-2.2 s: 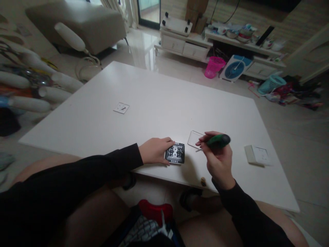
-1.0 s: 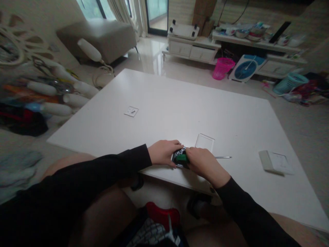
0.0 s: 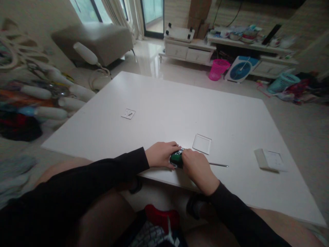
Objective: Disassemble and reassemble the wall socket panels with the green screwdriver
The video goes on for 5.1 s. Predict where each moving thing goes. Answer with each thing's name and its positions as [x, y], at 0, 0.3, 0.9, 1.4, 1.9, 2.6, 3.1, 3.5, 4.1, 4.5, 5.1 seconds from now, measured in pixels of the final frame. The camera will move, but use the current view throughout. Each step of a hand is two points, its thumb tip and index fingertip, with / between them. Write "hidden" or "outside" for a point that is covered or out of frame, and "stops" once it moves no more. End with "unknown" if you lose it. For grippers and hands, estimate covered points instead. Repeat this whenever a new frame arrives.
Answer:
green screwdriver: [178, 159] [180, 157] [178, 158] [179, 158] [183, 155] [192, 148] [197, 147] [203, 146] [213, 142] [210, 143] [209, 143]
white socket back box: hidden hidden hidden hidden hidden hidden [172, 159] [172, 159] [172, 159] [172, 159] [179, 168]
small white socket faceplate: [128, 114] [128, 114] [128, 114] [128, 114] [128, 114] [128, 114] [128, 114] [130, 114] [142, 118] [171, 143] [173, 144]
left hand: [174, 170]/[182, 150] [174, 170]/[182, 150] [174, 170]/[182, 152] [176, 169]/[180, 152] [176, 169]/[180, 153] [183, 159]/[183, 160] [135, 111]/[136, 110] [130, 113]/[129, 110] [141, 121]/[141, 117] [168, 146]/[168, 143] [175, 167]/[183, 155]
right hand: [184, 159]/[183, 157] [186, 158]/[186, 157] [181, 159]/[182, 156] [182, 159]/[182, 154] [187, 159]/[186, 159] [184, 156]/[185, 155] [188, 152]/[189, 152] [193, 149]/[194, 149] [202, 145]/[204, 146] [200, 146]/[201, 147] [199, 146]/[200, 146]

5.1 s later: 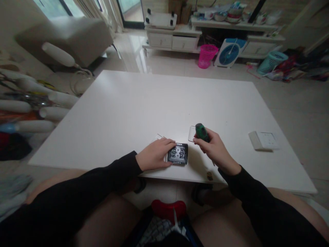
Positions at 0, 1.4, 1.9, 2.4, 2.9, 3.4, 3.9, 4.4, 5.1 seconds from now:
black socket module: [178, 153] [176, 141] [177, 147] [177, 150] stops
left hand: [173, 162]/[179, 149] [168, 137]/[169, 141] [171, 144]/[172, 146] [170, 150]/[167, 152] [152, 133]/[152, 133] [161, 140]/[162, 140] [160, 142]/[159, 143] stops

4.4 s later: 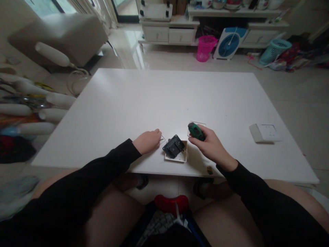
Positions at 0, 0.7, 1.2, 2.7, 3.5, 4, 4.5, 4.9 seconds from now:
green screwdriver: [196, 132] [196, 132] [195, 132] [187, 146] [183, 152] [190, 140] stops
small white socket faceplate: [161, 139] [161, 139] [161, 139] [161, 139] [158, 139] [157, 139] [155, 137] [157, 130]
left hand: [158, 141]/[158, 140] [158, 139]/[158, 140] [158, 138]/[157, 140] [179, 153]/[176, 153] [158, 146]/[155, 133] [157, 147]/[155, 135] [153, 144]/[153, 138] [161, 136]/[156, 136]
right hand: [189, 137]/[190, 136] [189, 138]/[190, 137] [189, 138]/[190, 137] [179, 153]/[178, 152] [183, 156]/[180, 154] [189, 144]/[192, 145] [190, 144]/[191, 145] [185, 143]/[188, 144]

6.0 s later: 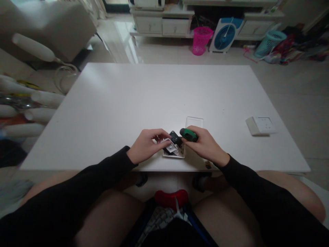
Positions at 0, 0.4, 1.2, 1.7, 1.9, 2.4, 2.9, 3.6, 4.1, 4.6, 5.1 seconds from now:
green screwdriver: [190, 135] [191, 133] [201, 126] [196, 130] [195, 132] [211, 113] [203, 121] [188, 127] [191, 125] [190, 128] [188, 130]
black socket module: [175, 139] [175, 139] [171, 142] [169, 141] stops
white square socket frame: [195, 123] [195, 123] [195, 123] [195, 123] [192, 127] [189, 118] [178, 135] [171, 138] [173, 135] [168, 134] [167, 133]
small white socket faceplate: [169, 145] [176, 146] [177, 148] [174, 147] [174, 147] [174, 148] [174, 150] [173, 152] [174, 149] stops
left hand: [171, 142]/[171, 141] [180, 145]/[179, 143] [165, 155]/[176, 132] [163, 153]/[173, 130] [163, 153]/[173, 130] [162, 154]/[171, 128] [163, 155]/[170, 125] [163, 155]/[173, 128] [164, 154]/[174, 131] [164, 154]/[167, 137] [160, 139]/[162, 137]
right hand: [184, 139]/[185, 141] [185, 138]/[187, 139] [198, 129]/[198, 125] [197, 134]/[198, 134] [199, 135]/[198, 135] [200, 118]/[200, 117] [190, 128]/[190, 126] [180, 133]/[182, 133] [186, 131]/[186, 130] [182, 134]/[182, 133] [181, 135]/[181, 135]

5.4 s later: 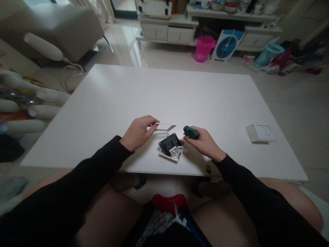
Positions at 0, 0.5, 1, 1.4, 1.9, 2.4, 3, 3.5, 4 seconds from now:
white square socket frame: [164, 127] [173, 135] [175, 138] [174, 142] [175, 140] [172, 141] [171, 142] [172, 144] [173, 146]
left hand: [158, 125]/[160, 127] [166, 130]/[166, 132] [171, 143]/[172, 132] [167, 153]/[170, 131] [166, 155]/[176, 136] [165, 146]/[167, 147] [167, 155]/[167, 152] [169, 160]/[177, 141] [170, 161]/[178, 136]

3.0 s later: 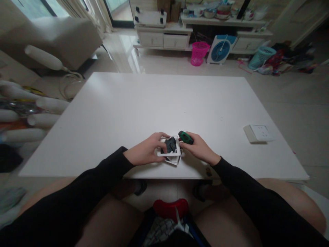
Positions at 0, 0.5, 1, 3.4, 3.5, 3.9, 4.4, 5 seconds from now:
green screwdriver: [187, 138] [187, 137] [187, 137] [195, 133] [199, 134] [212, 125] [262, 131] [203, 131]
black socket module: [170, 146] [170, 147] [171, 148] hidden hidden [95, 110] stops
white socket back box: [173, 159] [174, 160] [174, 160] hidden hidden [100, 114] stops
white square socket frame: [169, 146] [171, 147] [171, 149] hidden [94, 106] stops
white wall socket with box: [258, 134] [258, 134] [258, 134] [258, 134] [258, 134] [258, 134] [253, 133] [195, 131]
left hand: [166, 159]/[166, 156] [169, 164]/[175, 145] [169, 165]/[176, 140] unknown
right hand: [180, 143]/[179, 142] [180, 142]/[179, 141] [179, 142]/[181, 142] [187, 136]/[187, 136] [188, 136]/[189, 138] [213, 129]/[207, 125] [251, 135]/[263, 130] [196, 136]/[204, 124]

